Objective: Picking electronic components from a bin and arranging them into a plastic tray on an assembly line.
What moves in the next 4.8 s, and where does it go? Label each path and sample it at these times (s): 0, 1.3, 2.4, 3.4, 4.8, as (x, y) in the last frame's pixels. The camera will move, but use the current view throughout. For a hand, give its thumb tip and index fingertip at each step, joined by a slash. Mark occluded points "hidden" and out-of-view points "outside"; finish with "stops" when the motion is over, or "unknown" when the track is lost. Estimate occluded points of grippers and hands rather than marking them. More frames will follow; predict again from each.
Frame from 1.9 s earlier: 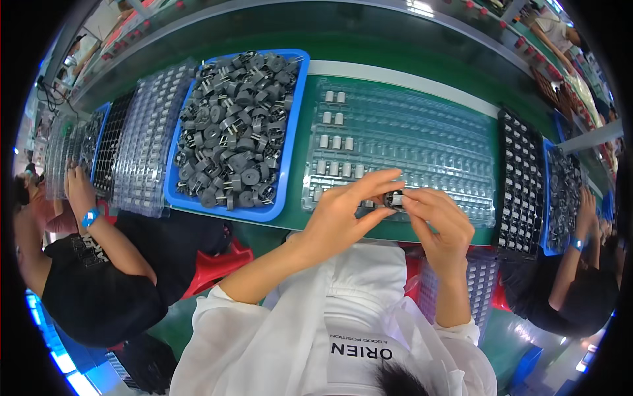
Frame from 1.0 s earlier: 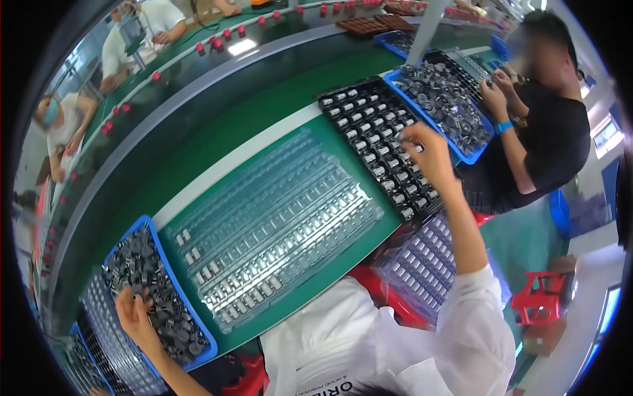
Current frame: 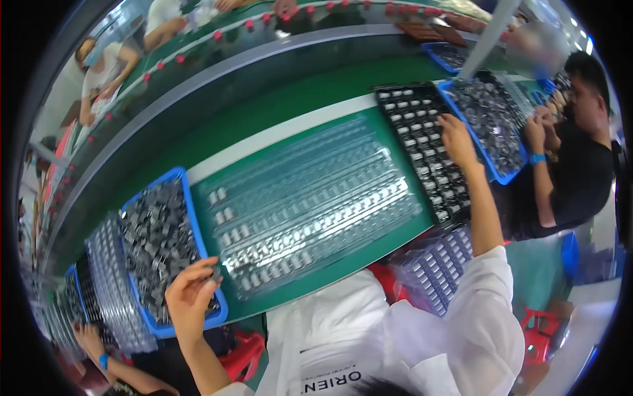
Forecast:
gray round plug housing: (215, 276) (254, 247) (288, 258) (454, 112) hidden
small silver cylinder: (222, 194) (241, 209) (292, 254) (456, 113) hidden
gray round plug housing: hidden hidden hidden (178, 234) (271, 238)
small silver cylinder: (213, 198) (213, 198) (213, 198) (213, 198) (226, 185)
left hand: (212, 283)/(208, 270) (258, 258)/(254, 246) (290, 270)/(272, 234) (179, 241)/(174, 239) (280, 246)/(274, 240)
right hand: (447, 132)/(440, 117) (249, 214)/(238, 203) (307, 262)/(295, 253) (454, 117)/(454, 110) (235, 183)/(231, 176)

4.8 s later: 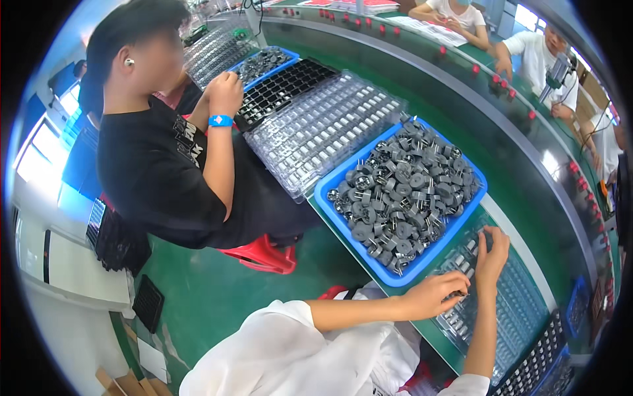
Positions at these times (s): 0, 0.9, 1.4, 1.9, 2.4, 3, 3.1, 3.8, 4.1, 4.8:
gray round plug housing: (462, 290) (470, 309) (470, 311) (463, 306) (466, 311) (468, 315) (467, 315) (472, 323) (494, 341) (557, 336)
small silver cylinder: (484, 230) (476, 313) (476, 313) (468, 309) (472, 314) (474, 317) (473, 318) (476, 324) (498, 343) (558, 338)
left hand: (458, 300)/(462, 294) (458, 318)/(486, 285) (460, 318)/(487, 287) (454, 316)/(480, 288) (455, 318)/(484, 291) (458, 321)/(488, 297) (458, 321)/(488, 297) (453, 238)/(473, 228) (421, 184)/(445, 175) (421, 159)/(423, 154)
right hand: (483, 234)/(487, 229) (473, 326)/(481, 318) (473, 326)/(479, 319) (468, 321)/(474, 314) (470, 325)/(476, 319) (472, 328)/(479, 323) (471, 328)/(478, 324) (465, 333)/(477, 326) (488, 351)/(500, 345) (555, 338)/(559, 336)

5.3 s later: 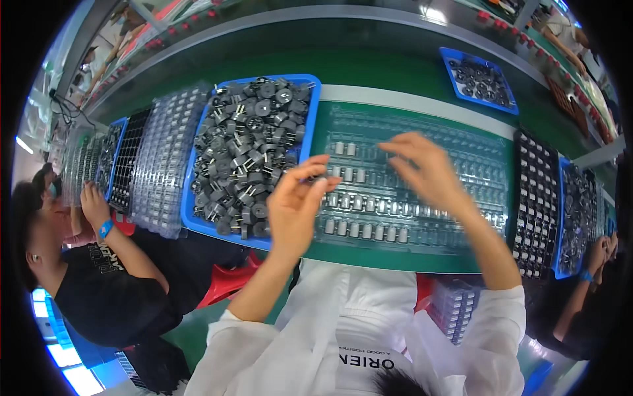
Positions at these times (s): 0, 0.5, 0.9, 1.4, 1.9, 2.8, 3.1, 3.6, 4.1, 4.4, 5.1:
gray round plug housing: (322, 176) (341, 202) (353, 192) (386, 215) (390, 225) (459, 220) (547, 188) (550, 158) hidden hidden hidden
small silver cylinder: (351, 149) (352, 156) (418, 176) (402, 220) (394, 228) (470, 223) (552, 191) (553, 160) hidden hidden hidden
gray round plug housing: hidden (312, 181) (312, 181) (312, 181) (312, 181) (325, 183) (327, 184) (324, 193) (358, 207) (375, 213) (355, 213)
small silver cylinder: (339, 148) (339, 148) (339, 148) (339, 148) (339, 148) (339, 148) (339, 148) (339, 148) (339, 148) (353, 153) (391, 170)
left hand: (324, 183)/(324, 168) (348, 208)/(348, 197) (358, 201)/(358, 189) (384, 229)/(384, 196) (390, 237)/(388, 198) (292, 186)/(299, 170) (308, 195)/(319, 178) (312, 202)/(319, 180) (350, 221)/(356, 194) (375, 223)/(378, 202) (367, 219)/(371, 207)
right hand: (394, 162)/(384, 146) (351, 163)/(349, 154) (413, 182)/(412, 168) (412, 228)/(411, 216) (408, 235)/(406, 226) (463, 232)/(468, 220) (545, 197)/(549, 191) (552, 164)/(553, 160) (541, 150)/(537, 142) (371, 169)/(363, 147) (394, 169)/(391, 159)

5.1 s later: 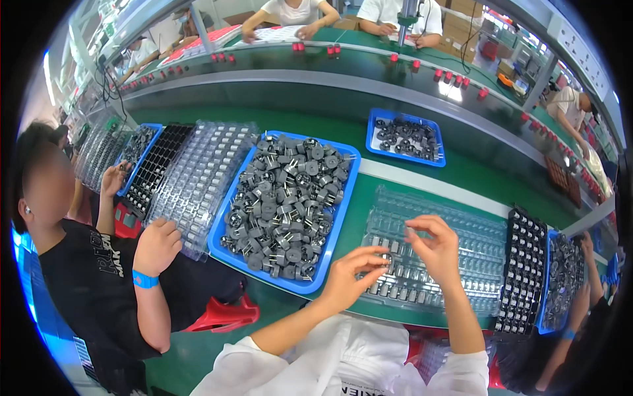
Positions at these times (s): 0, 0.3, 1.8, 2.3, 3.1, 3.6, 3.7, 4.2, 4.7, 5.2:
gray round plug housing: (384, 260) (403, 261) (518, 266) (540, 236) hidden hidden hidden hidden hidden hidden
small silver cylinder: (409, 232) (422, 256) (506, 266) (538, 236) hidden hidden hidden hidden hidden hidden
gray round plug housing: hidden hidden (309, 217) (299, 205) (384, 258) (386, 258) (393, 263) (411, 282) (403, 285) (439, 300)
small silver cylinder: (395, 247) (395, 247) (395, 247) (395, 247) (394, 242) (407, 252) (415, 264) (419, 283) (408, 284) (450, 301)
left hand: (382, 271)/(387, 261) (392, 272)/(396, 239) (303, 228)/(309, 219) (295, 213)/(295, 212) (381, 265)/(381, 257) (383, 272)/(387, 260) (387, 277)/(393, 260) (404, 293)/(413, 258) (397, 296)/(408, 264) (291, 217)/(290, 208)
right hand: (409, 232)/(409, 224) (424, 265)/(424, 255) (499, 274)/(504, 266) (533, 239)/(537, 234) (395, 256)/(397, 237) (411, 255)/(412, 245) (416, 269)/(417, 256) (425, 292)/(426, 284) (412, 297)/(415, 286) (443, 311)/(453, 301)

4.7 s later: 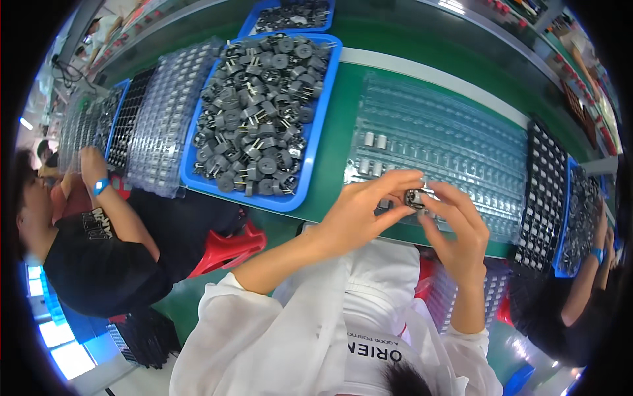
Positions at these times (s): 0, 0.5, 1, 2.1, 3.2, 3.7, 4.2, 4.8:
gray round plug housing: (412, 198) (458, 221) (554, 242) (553, 223) hidden hidden hidden hidden
small silver cylinder: (418, 198) (467, 223) (557, 244) (556, 225) hidden hidden hidden hidden
gray round plug housing: hidden hidden (279, 115) (274, 119) (410, 179) (407, 186) (411, 197) (410, 197)
small silver cylinder: hidden hidden hidden hidden (444, 210) (432, 190) (419, 199) (417, 197)
left hand: (406, 212)/(418, 170) (269, 124)/(265, 114) (276, 125)/(276, 117) (264, 124)/(271, 113) (408, 194)/(416, 182) (404, 200)/(408, 164) (407, 211)/(414, 162) (405, 209)/(415, 164)
right hand: (425, 214)/(428, 200) (462, 236)/(474, 224) (552, 249)/(558, 244) (552, 230)/(555, 223) (444, 218)/(446, 212) (435, 200)/(438, 186) (428, 211)/(430, 201) (426, 208)/(428, 200)

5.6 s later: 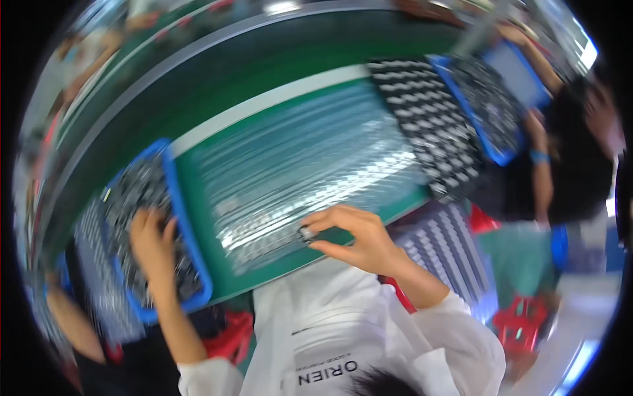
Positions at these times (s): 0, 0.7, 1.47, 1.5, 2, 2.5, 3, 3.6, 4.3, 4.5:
gray round plug housing: (306, 234) (469, 140) hidden hidden hidden hidden hidden hidden hidden hidden
small silver cylinder: (309, 233) (471, 141) hidden hidden hidden hidden hidden hidden hidden hidden
gray round plug housing: hidden (167, 219) (252, 221) (253, 221) (257, 224) (265, 231) (272, 239) (271, 240) (408, 178) (488, 157)
small silver cylinder: hidden hidden (282, 219) (278, 220) (271, 214) (281, 221) (277, 235) (276, 236) (410, 178) (491, 158)
left hand: (165, 225)/(157, 220) (160, 226)/(158, 213) (255, 232)/(251, 221) (255, 231)/(252, 220) (262, 232)/(258, 221) (270, 246)/(246, 208) (276, 251)/(254, 212) (275, 251)/(256, 214) (157, 230)/(153, 220) (145, 227)/(144, 216)
right hand: (322, 243)/(322, 228) (471, 148)/(472, 139) (294, 224)/(279, 207) (288, 226)/(273, 209) (281, 217)/(275, 210) (296, 229)/(281, 219) (296, 236)/(283, 231) (294, 240)/(280, 234) (414, 191)/(415, 178) (485, 164)/(488, 154)

